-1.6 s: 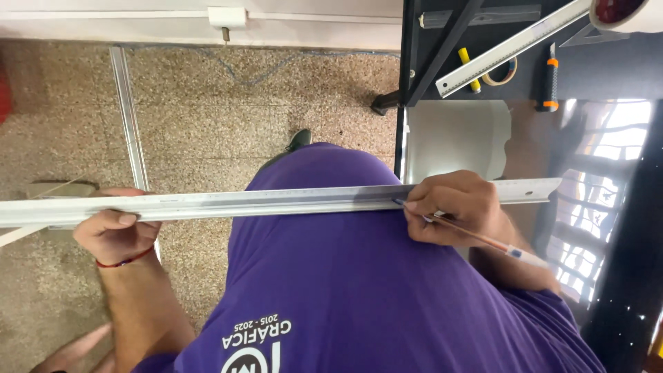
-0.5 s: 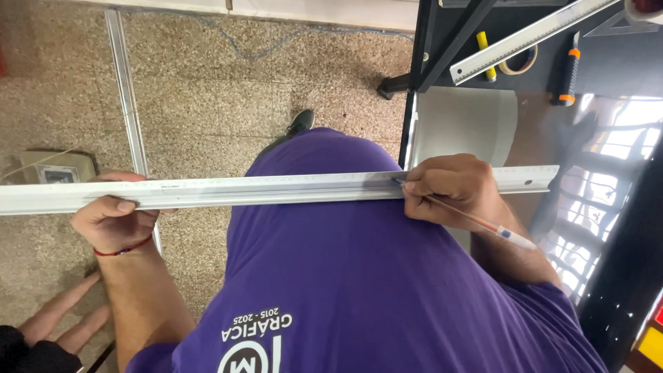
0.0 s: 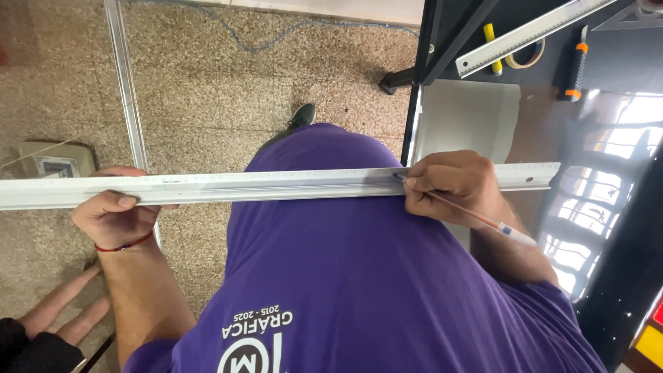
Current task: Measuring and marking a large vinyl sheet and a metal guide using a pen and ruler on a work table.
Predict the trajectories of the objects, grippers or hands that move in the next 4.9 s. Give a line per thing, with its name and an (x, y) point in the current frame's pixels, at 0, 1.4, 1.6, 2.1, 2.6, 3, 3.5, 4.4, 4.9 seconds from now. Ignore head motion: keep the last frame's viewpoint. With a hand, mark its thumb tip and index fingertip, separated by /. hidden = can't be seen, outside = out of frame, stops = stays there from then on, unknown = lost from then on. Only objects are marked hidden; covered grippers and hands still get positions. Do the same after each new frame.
long white metal ruler guide: (269, 185) (272, 190) (272, 190) (274, 191) (274, 198) stops
orange and clear ballpoint pen: (466, 211) (461, 209) (461, 209) (462, 211) (439, 197) (443, 196) (503, 150) (445, 193) (421, 183)
left hand: (126, 208)/(140, 177) (131, 210)/(144, 181) (132, 211)/(146, 182) (132, 213)/(148, 182) (129, 225)/(143, 194) (131, 229)/(147, 196) (125, 230)/(139, 195) (128, 232)/(142, 188) (120, 234)/(130, 190)
right hand: (406, 183)/(419, 193) (402, 184)/(417, 193) (402, 186)/(417, 194) (404, 184)/(420, 195) (367, 189)/(371, 184) (385, 183)/(379, 183) (431, 137)/(412, 149) (390, 183)/(387, 184) (367, 178)/(413, 182)

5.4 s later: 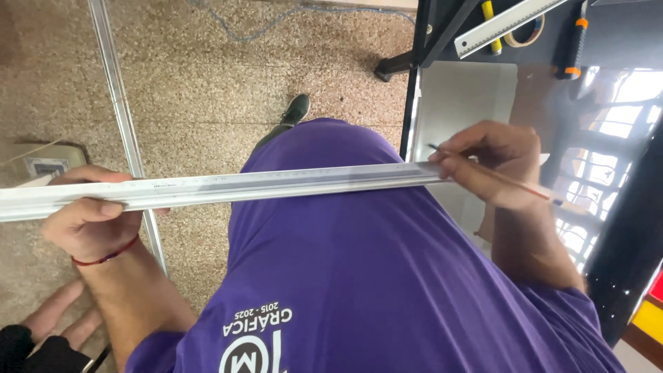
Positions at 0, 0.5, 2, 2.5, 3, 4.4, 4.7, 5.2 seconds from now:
long white metal ruler guide: (264, 185) (270, 179) (296, 136) (370, 163) (396, 246) (509, 166) (549, 131) (521, 77)
orange and clear ballpoint pen: (508, 179) (476, 210) (479, 242) (427, 342) outside (448, 202) (450, 136) (487, 98)
left hand: (109, 215)/(122, 184) (114, 198)/(132, 164) (112, 74)/(131, 44) (322, 85)/(352, 77) (444, 284)/(468, 272) (375, 142)/(355, 140) (401, 114)/(380, 111) (356, 92)/(340, 71)
right hand: (442, 163)/(444, 144) (416, 179)/(433, 188) (435, 220)/(476, 197) (406, 308)/(443, 310) (410, 340)/(434, 347) (445, 179)/(473, 157) (460, 107)/(455, 107) (486, 92)/(490, 63)

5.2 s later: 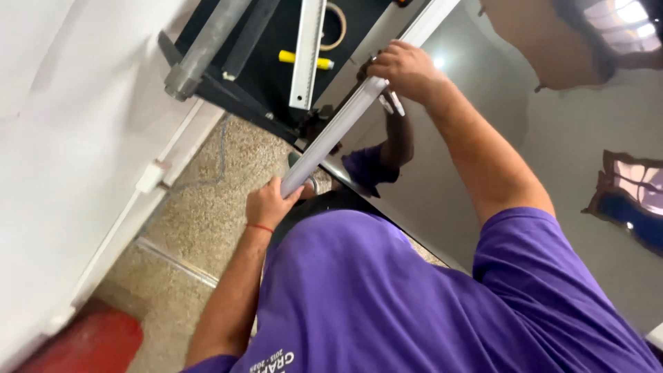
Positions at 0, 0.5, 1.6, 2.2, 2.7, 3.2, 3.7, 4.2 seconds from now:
long white metal ruler guide: (399, 54) (385, 83) (376, 99) (373, 102) (372, 103) (373, 104) (363, 117) (370, 110)
orange and clear ballpoint pen: (392, 95) (398, 91) (403, 96) stops
left hand: (302, 190)/(279, 189) (316, 189)/(295, 188) (310, 194)/(290, 191) (310, 195)/(290, 191) (309, 196)/(289, 193) (308, 197)/(288, 193) (317, 193)/(299, 180) (318, 155)/(321, 147)
right hand: (386, 91)/(364, 75) (392, 89)/(372, 71) (395, 91)/(380, 83) (391, 90)/(380, 86) (391, 88)/(379, 86) (385, 82)/(381, 85) (373, 86)/(363, 84) (388, 78)/(376, 83)

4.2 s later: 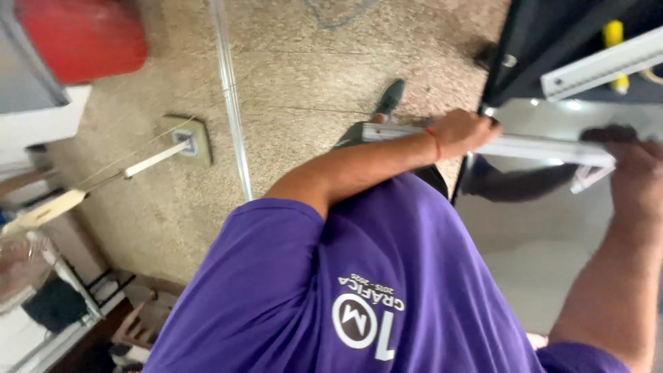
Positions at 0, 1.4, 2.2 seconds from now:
orange and clear ballpoint pen: (598, 175) (594, 169) (587, 166)
left hand: (480, 132)/(491, 129) (464, 115)/(474, 126) (481, 125)/(481, 122)

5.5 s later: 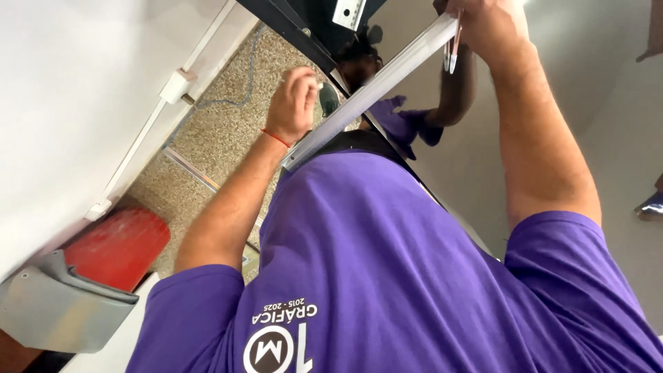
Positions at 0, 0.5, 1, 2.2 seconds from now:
long white metal ruler guide: (404, 62) (432, 45) stops
orange and clear ballpoint pen: (456, 41) (433, 14) outside outside
roll of masking tape: hidden hidden outside (409, 94)
left hand: (313, 87)/(314, 90) (294, 44)/(293, 37) (284, 51)/(286, 45) (386, 117)/(380, 112)

